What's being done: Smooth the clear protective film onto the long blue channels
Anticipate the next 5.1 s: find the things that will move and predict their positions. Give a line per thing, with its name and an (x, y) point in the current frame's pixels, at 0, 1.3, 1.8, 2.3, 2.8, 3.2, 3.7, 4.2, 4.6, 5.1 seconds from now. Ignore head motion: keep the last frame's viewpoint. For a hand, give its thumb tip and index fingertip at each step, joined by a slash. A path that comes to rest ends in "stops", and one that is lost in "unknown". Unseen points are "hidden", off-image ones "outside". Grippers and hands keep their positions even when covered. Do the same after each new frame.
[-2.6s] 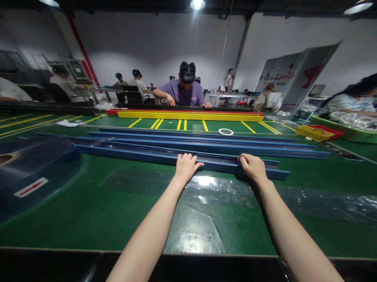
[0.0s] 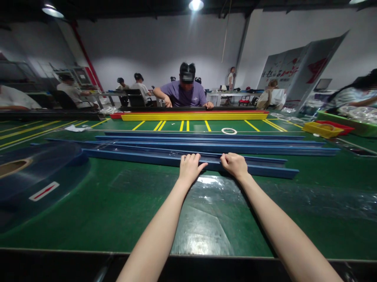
long blue channel with clear film: (180, 159) (192, 161) (194, 161) (194, 161) (194, 162) (194, 162) (203, 162) stops
right hand: (223, 155)/(225, 163) (238, 153)/(241, 162) (228, 155)/(232, 163) (228, 155)/(231, 163) (227, 154)/(229, 162) (227, 155)/(228, 161) (240, 156)/(240, 163) stops

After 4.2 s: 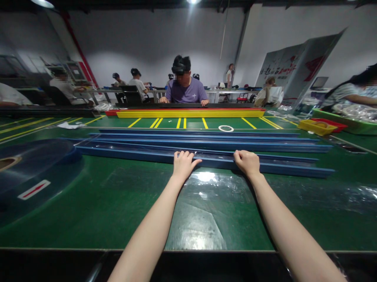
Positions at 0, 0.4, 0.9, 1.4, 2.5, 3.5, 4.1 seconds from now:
right hand: (236, 152)/(237, 159) (235, 152)/(236, 159) (234, 153)/(235, 159) (226, 154)/(229, 160) (211, 162)/(212, 159) (205, 160)/(205, 153) (201, 163)/(202, 157)

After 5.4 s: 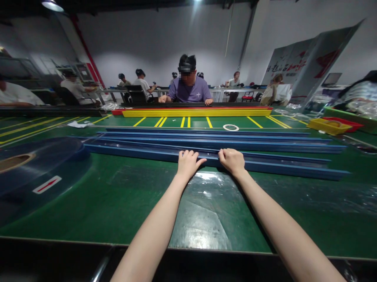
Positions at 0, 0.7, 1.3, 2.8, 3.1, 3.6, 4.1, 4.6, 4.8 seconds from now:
long blue channel with clear film: (208, 159) (219, 161) (229, 161) stops
right hand: (221, 151)/(223, 157) (237, 150)/(238, 159) (248, 150)/(248, 160) (245, 151)/(247, 160) (245, 151)/(247, 160) (233, 153)/(235, 160) (233, 152)/(235, 160) (223, 149)/(224, 157) (213, 149)/(214, 156)

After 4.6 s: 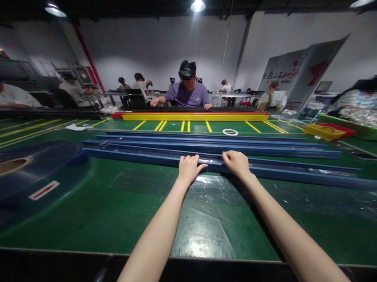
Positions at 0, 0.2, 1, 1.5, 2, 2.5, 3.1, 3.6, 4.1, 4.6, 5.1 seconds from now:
long blue channel with clear film: (230, 166) (230, 166) (230, 167) (241, 167) (250, 169) stops
right hand: (223, 153)/(224, 161) (214, 153)/(215, 161) (212, 153)/(213, 160) (229, 153)/(229, 161) (238, 155)/(238, 163) (239, 155)/(240, 166) (236, 156)/(238, 166) (232, 157)/(230, 158) (226, 158)/(224, 159) (222, 160)/(221, 161) (216, 163)/(215, 163)

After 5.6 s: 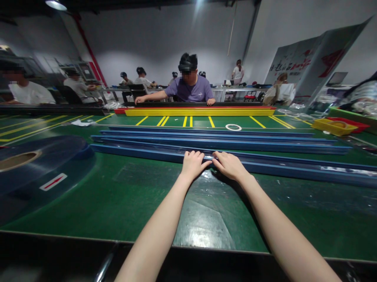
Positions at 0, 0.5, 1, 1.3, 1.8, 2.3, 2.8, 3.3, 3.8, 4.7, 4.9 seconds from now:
long blue channel with clear film: (254, 165) (254, 165) (254, 165) (254, 165) (254, 166) (264, 166) stops
right hand: (213, 159)/(213, 158) (218, 156)/(219, 157) (220, 154)/(222, 157) (219, 155)/(221, 158) (222, 150)/(225, 157) (240, 150)/(241, 159) stops

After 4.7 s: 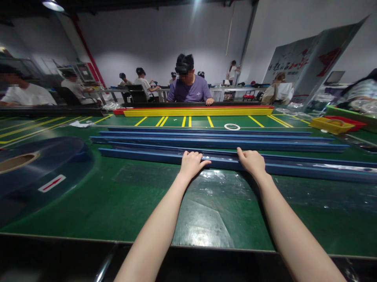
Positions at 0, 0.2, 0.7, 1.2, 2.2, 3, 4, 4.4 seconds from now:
long blue channel with clear film: (263, 165) (263, 165) (263, 165) (263, 165) (263, 165) (264, 165) (266, 165) (276, 165)
right hand: (237, 149)/(239, 160) (237, 149)/(239, 160) (225, 152)/(228, 159) (215, 158)/(218, 161) (217, 156)/(219, 159) (215, 154)/(220, 160) (219, 150)/(219, 156) (230, 150)/(231, 157)

